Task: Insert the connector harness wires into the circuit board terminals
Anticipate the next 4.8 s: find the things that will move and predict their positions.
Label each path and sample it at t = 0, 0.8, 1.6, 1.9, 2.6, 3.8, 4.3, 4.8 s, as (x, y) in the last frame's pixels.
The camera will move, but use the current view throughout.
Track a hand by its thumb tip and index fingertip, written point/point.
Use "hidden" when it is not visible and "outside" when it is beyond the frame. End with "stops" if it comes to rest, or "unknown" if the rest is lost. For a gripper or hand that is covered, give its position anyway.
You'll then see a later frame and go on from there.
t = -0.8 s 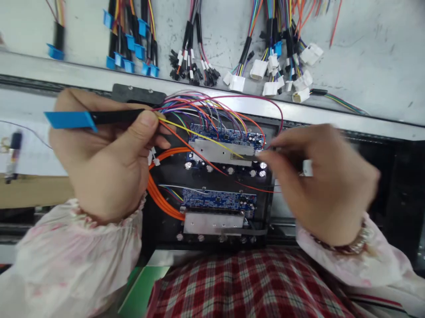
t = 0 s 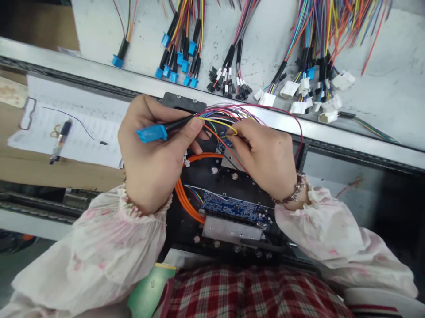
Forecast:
wire harness with blue connector: (186, 122) (186, 117) (180, 115) (206, 119) (219, 109) hidden hidden hidden
black tray with circuit boards: (222, 190) (222, 190) (222, 190) (222, 190) (218, 182) (31, 147) stops
black tray with circuit boards: hidden outside outside outside outside hidden hidden (342, 224)
right hand: (233, 135)/(230, 139) (312, 175)/(312, 175) (303, 179)/(306, 176) (320, 182)/(315, 176) (307, 166)/(300, 163) unknown

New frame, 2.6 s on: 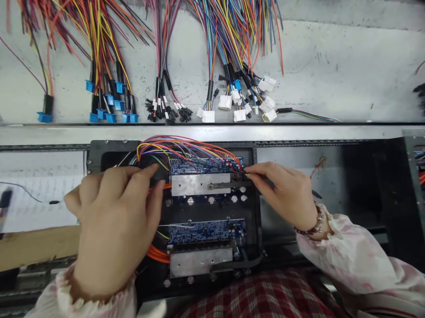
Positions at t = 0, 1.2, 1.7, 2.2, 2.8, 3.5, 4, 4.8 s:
black tray with circuit boards: (183, 212) outside stops
black tray with circuit boards: (410, 208) hidden hidden (313, 212) (240, 224) (229, 221) stops
multicolored wire harness with white connectors: hidden hidden hidden (251, 64) (240, 26) hidden hidden (213, 171)
left hand: (163, 185)/(158, 171) (271, 126)/(262, 121) (262, 75)/(261, 60) (248, 83)/(249, 66) (245, 66)/(240, 51) unknown

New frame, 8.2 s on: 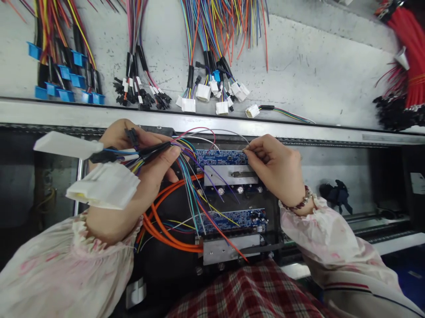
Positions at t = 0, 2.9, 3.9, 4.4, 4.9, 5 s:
multicolored wire harness with white connectors: (163, 148) (156, 143) stops
right hand: (247, 154)/(247, 153) (246, 153)/(243, 151) (237, 154)/(236, 153) (218, 164)/(217, 166) (206, 153)/(203, 154) (205, 153)/(203, 155)

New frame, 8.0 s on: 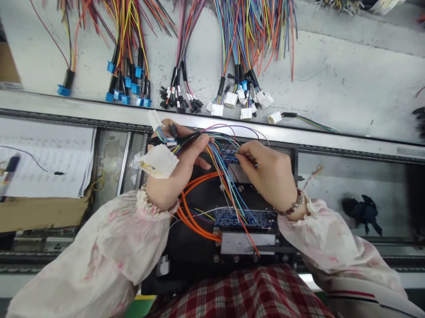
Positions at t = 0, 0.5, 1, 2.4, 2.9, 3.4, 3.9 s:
right hand: (242, 156)/(239, 157) (256, 168)/(253, 173) (267, 153)/(267, 153) (277, 156)/(277, 155) (276, 157)/(276, 155) (260, 166)/(265, 163) (255, 151)/(253, 152)

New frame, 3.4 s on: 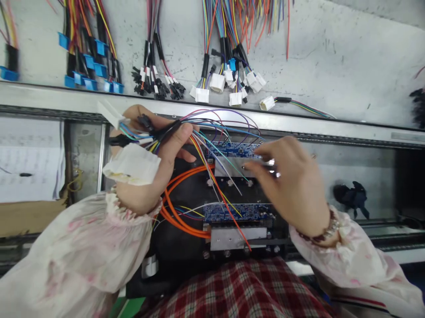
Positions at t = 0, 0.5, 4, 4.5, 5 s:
right hand: (248, 160)/(253, 157) (242, 144)/(240, 144) (260, 162)/(256, 165) (252, 146)/(249, 146) (251, 149)/(251, 145)

